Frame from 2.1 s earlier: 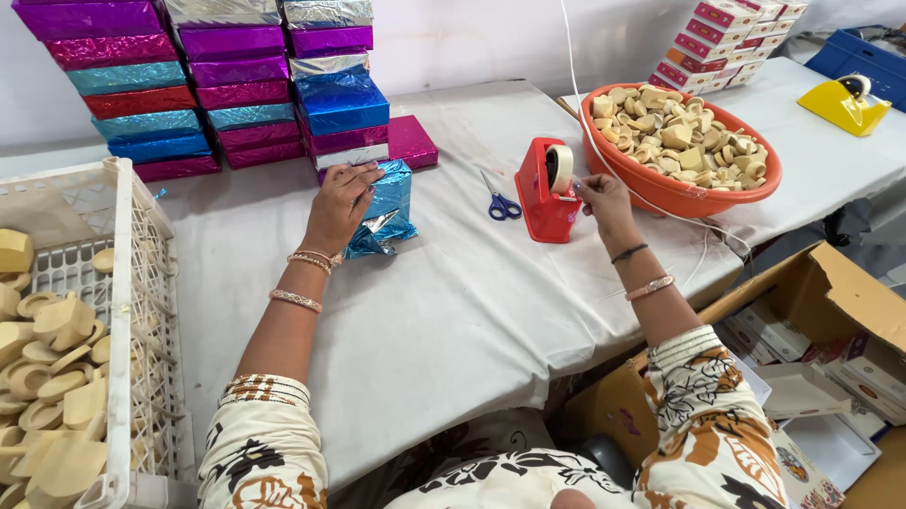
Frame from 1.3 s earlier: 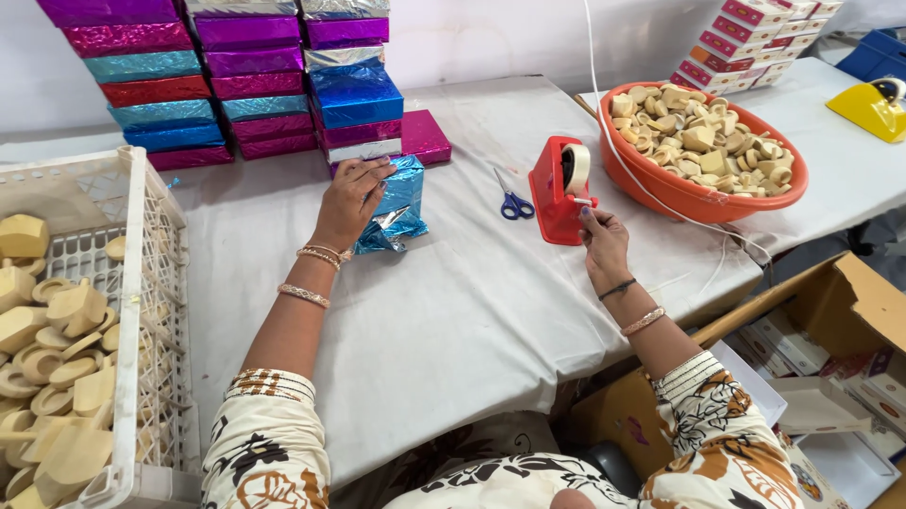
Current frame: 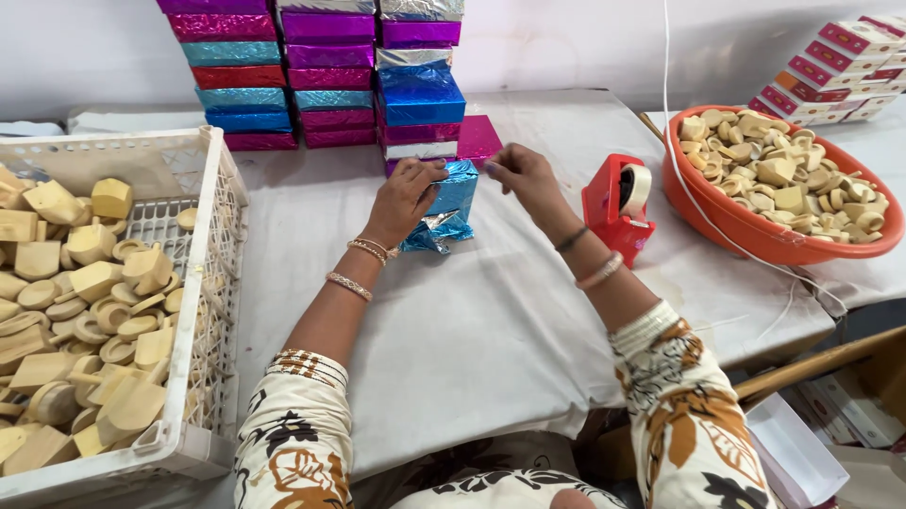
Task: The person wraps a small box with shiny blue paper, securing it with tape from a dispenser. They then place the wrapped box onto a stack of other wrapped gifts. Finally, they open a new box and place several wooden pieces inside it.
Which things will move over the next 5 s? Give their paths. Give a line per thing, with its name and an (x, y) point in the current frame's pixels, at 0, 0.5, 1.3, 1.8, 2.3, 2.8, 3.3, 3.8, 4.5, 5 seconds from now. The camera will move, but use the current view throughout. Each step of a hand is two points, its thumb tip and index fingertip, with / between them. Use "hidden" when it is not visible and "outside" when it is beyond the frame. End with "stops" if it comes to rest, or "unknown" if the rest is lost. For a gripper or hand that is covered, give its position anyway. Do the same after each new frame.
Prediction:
red tape dispenser: (619, 208) (619, 208) (619, 208) (619, 208) (614, 190) (616, 192) (614, 206) (638, 172) (618, 190) (615, 191)
left hand: (437, 187)/(444, 176) (439, 184)/(443, 174) (435, 189)/(430, 176) (433, 190)/(430, 172) (434, 190)/(428, 174) (435, 187)/(431, 171) (435, 189)/(430, 173) (432, 187)/(429, 170) (433, 187)/(429, 171) (421, 189)/(414, 173)
right hand: (487, 164)/(492, 168) (461, 161)/(468, 165) (460, 166)/(472, 157) (499, 182)/(507, 172) (618, 224)/(597, 200) (611, 203)/(680, 176) (615, 227)/(673, 198) (635, 181)/(696, 158) (622, 203)/(662, 183) (502, 378)/(500, 366)

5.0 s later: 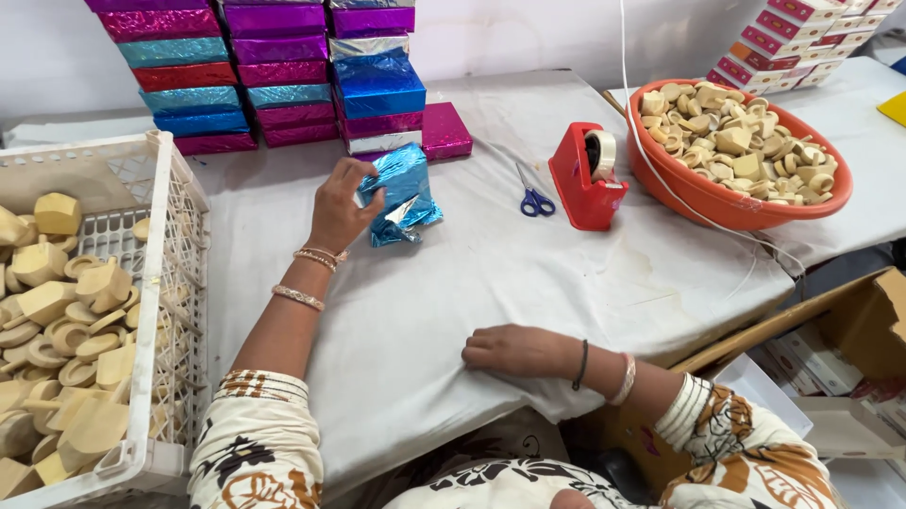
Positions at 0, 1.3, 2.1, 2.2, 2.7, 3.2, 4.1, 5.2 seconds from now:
left hand: (382, 189)/(373, 173) (400, 189)/(393, 173) (394, 187)/(386, 171) (393, 187)/(386, 172) (392, 186)/(385, 170) (390, 186)/(381, 171) (387, 193)/(378, 174) (388, 192)/(374, 167)
right hand: (476, 375)/(475, 363) (616, 174)/(619, 181) (617, 167)/(621, 169) (618, 168)/(623, 169) (617, 183)/(625, 186) (614, 188)/(612, 192) (388, 159)/(392, 154) (390, 162)/(399, 148)

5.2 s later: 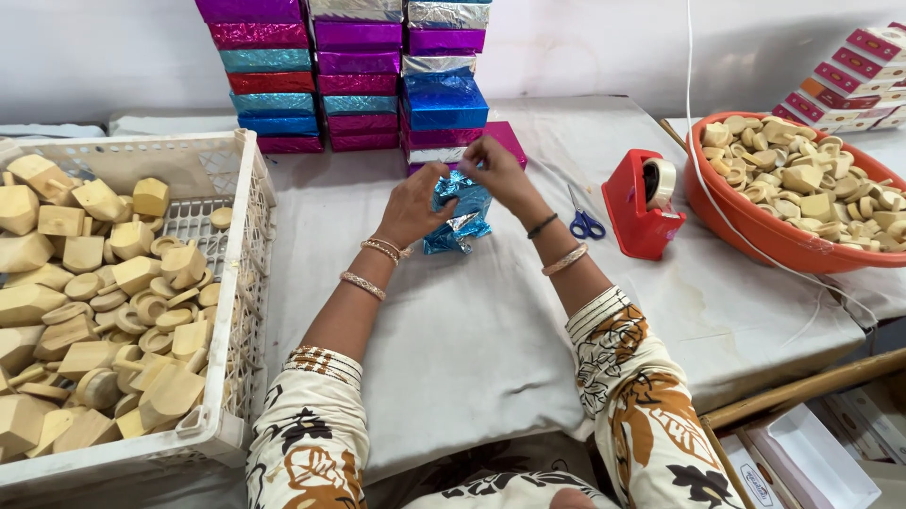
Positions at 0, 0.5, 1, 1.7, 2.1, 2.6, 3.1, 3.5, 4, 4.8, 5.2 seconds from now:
box wrapped in shiny light-blue foil: (459, 211) (460, 210) (460, 210) (455, 198) (433, 153) (447, 153) (455, 184) (454, 195) (455, 200) stops
left hand: (455, 200)/(445, 175) (455, 201)/(449, 182) (456, 200)/(447, 184) (447, 187)/(451, 161) (393, 151)/(381, 131) (406, 173)/(388, 164) (448, 184)/(426, 151) (446, 186)/(432, 162) (450, 191)/(438, 166) (452, 194)/(439, 168) (455, 196)/(439, 167)
right hand: (459, 171)/(468, 157) (462, 170)/(467, 169) (461, 178)/(472, 160) (494, 142)/(499, 145) (500, 191)/(506, 182) (464, 183)/(471, 166) (482, 179)/(481, 157) (480, 189)/(477, 158) (475, 184)/(476, 168) (449, 179)/(460, 168) (430, 174)/(450, 159)

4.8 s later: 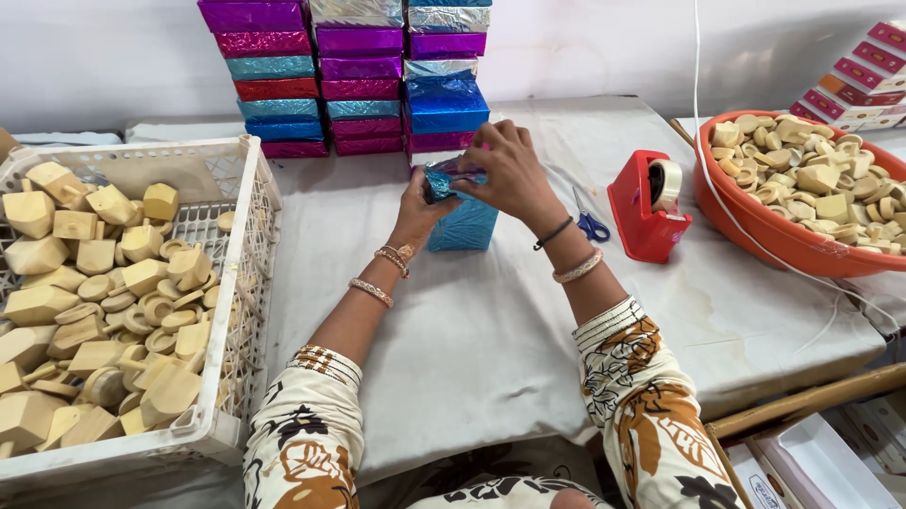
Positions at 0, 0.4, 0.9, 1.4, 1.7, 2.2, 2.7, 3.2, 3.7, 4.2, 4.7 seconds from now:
right hand: (456, 183)/(467, 172) (438, 179)/(457, 163) (478, 201)/(477, 135) (469, 187)/(470, 151) (473, 186)/(472, 173) (461, 191)/(462, 182) (457, 183)/(466, 158) (461, 202)/(473, 192) (463, 199)/(466, 194) (470, 202)/(466, 193) (479, 190)/(463, 182)

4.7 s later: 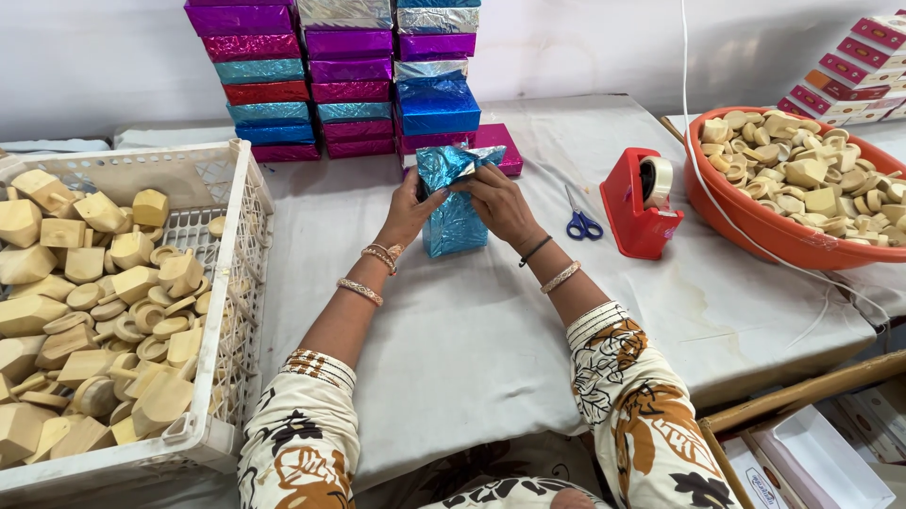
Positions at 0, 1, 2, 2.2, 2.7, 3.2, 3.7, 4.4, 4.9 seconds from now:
left hand: (447, 191)/(441, 172) (445, 193)/(438, 175) (456, 196)/(446, 171) (456, 194)/(446, 169) (460, 198)/(446, 174) stops
right hand: (471, 194)/(455, 187) (463, 191)/(456, 179) (453, 184)/(453, 170) (458, 167)/(463, 134) (483, 151)/(481, 133) (502, 161)/(502, 141) (482, 177)/(485, 154) (468, 154)/(477, 147) (470, 176)/(473, 162)

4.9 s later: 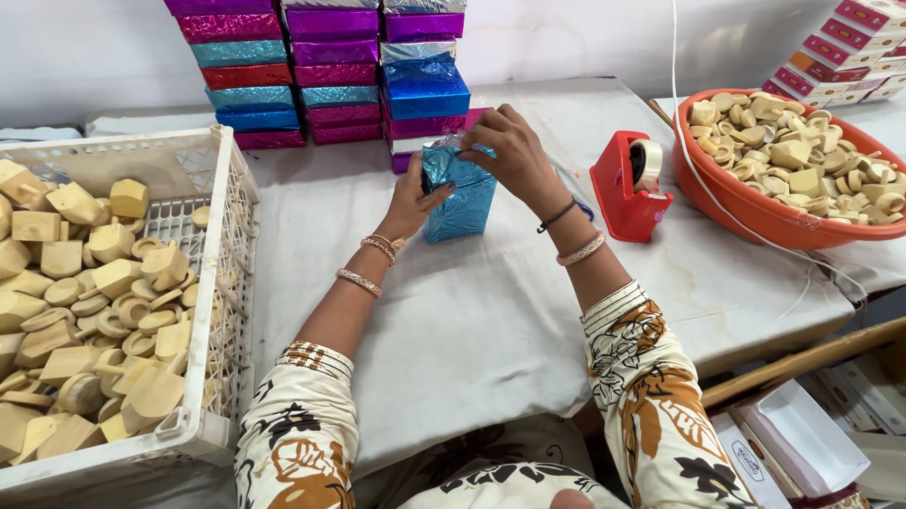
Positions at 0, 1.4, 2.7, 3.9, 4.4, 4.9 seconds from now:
right hand: (462, 162)/(465, 147) (459, 186)/(477, 123) (660, 177)/(663, 185) (669, 213)/(670, 197) (680, 220)/(684, 205) (664, 163)/(661, 158)

